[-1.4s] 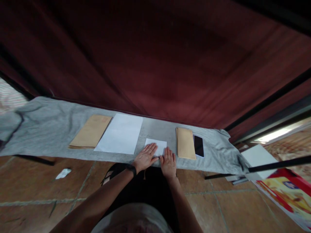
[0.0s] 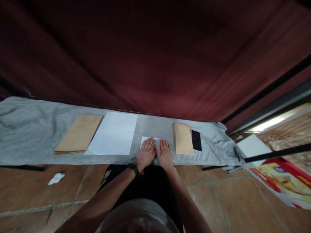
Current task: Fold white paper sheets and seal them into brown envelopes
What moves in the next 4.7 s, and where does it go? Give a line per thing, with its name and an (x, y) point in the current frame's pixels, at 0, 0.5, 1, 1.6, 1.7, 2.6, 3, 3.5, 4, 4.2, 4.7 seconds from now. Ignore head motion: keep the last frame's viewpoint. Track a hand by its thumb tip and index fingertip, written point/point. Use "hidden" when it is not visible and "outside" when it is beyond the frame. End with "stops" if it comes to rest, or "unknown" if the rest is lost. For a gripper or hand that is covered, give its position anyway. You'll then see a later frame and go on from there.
left hand: (154, 150)/(155, 141) (149, 148)/(150, 139) (149, 148)/(146, 139) (154, 158)/(155, 148) (154, 160)/(155, 149) (149, 161)/(147, 150) (159, 151)/(159, 144) (154, 149)/(153, 140) (153, 148)/(151, 139) (152, 147)/(149, 138) (153, 149)/(154, 141)

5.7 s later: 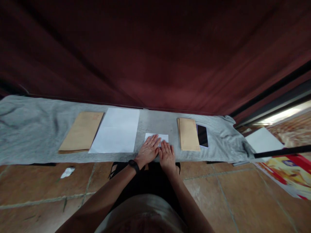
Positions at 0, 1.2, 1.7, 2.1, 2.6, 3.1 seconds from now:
left hand: (158, 149)/(161, 140) (157, 162)/(159, 150) (155, 164)/(156, 150) (154, 163)/(155, 150) (156, 162)/(156, 150) (155, 161)/(157, 149)
right hand: (161, 151)/(162, 143) (164, 155)/(168, 146) (161, 160)/(162, 149) (164, 155)/(164, 147) (164, 139)/(163, 134) (166, 137)/(164, 138)

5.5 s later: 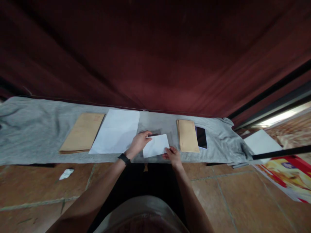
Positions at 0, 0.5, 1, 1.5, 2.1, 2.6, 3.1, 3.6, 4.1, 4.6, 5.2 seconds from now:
left hand: (150, 139)/(152, 136) (158, 152)/(159, 143) (156, 151)/(159, 142) (156, 153)/(152, 141) (155, 153)/(151, 141) (154, 152)/(150, 141) (156, 146)/(157, 138) (153, 147)/(150, 137) (149, 150)/(146, 140) (153, 150)/(153, 141) (86, 136)/(65, 133)
right hand: (164, 148)/(166, 150) (164, 147)/(165, 148) (158, 152)/(158, 143) (161, 153)/(165, 145) (169, 142)/(168, 140) (165, 142)/(164, 136) (156, 148)/(156, 139) (158, 147)/(162, 138) (161, 147)/(166, 139) (156, 150)/(156, 141) (155, 151)/(157, 141)

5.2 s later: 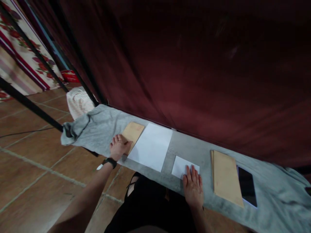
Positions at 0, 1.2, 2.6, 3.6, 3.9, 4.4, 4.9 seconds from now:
folded white paper: (185, 169) (185, 169) (185, 169) (185, 169) (185, 169) (187, 168) (190, 166)
left hand: (131, 140)/(120, 134) (183, 181)/(185, 169) (182, 170)/(181, 159) (179, 187)/(183, 176) (175, 186)/(179, 175) (174, 177)/(180, 173) (181, 170)/(186, 164)
right hand: (185, 178)/(188, 167) (186, 177)/(188, 167) (193, 176)/(197, 167) (186, 185)/(186, 173) (191, 191)/(192, 178) (194, 186)/(193, 175) (194, 177)/(190, 168)

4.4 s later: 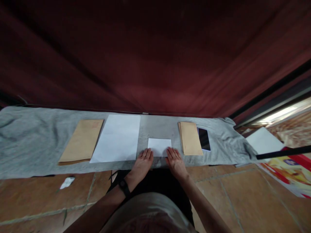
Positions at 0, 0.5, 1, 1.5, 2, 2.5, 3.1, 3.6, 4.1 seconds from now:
folded white paper: (160, 147) (161, 144) (163, 146) (159, 146) (158, 146) (158, 146) (158, 146) (172, 135) (163, 147)
left hand: (148, 160)/(154, 154) (152, 152)/(155, 145) (156, 153)/(153, 150) (148, 148)/(148, 143) (166, 155)/(166, 146) (154, 151)/(151, 141) (168, 148)/(170, 141) (171, 138)/(170, 134) (153, 146)/(154, 140)
right hand: (167, 159)/(165, 150) (165, 152)/(161, 147) (169, 149)/(169, 149) unknown

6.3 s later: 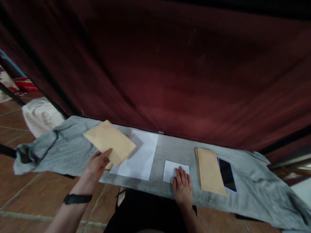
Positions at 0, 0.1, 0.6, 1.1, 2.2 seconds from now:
brown envelope: (110, 142) (128, 149) (158, 163) (162, 166) (168, 173)
left hand: (113, 152)/(110, 149) (130, 157)/(128, 153) (163, 173)/(159, 173) (164, 175)/(160, 174) (167, 190)/(174, 163)
right hand: (174, 180)/(176, 170) (174, 180)/(176, 170) (179, 175)/(177, 169) (179, 177)/(177, 175) (187, 180)/(186, 179)

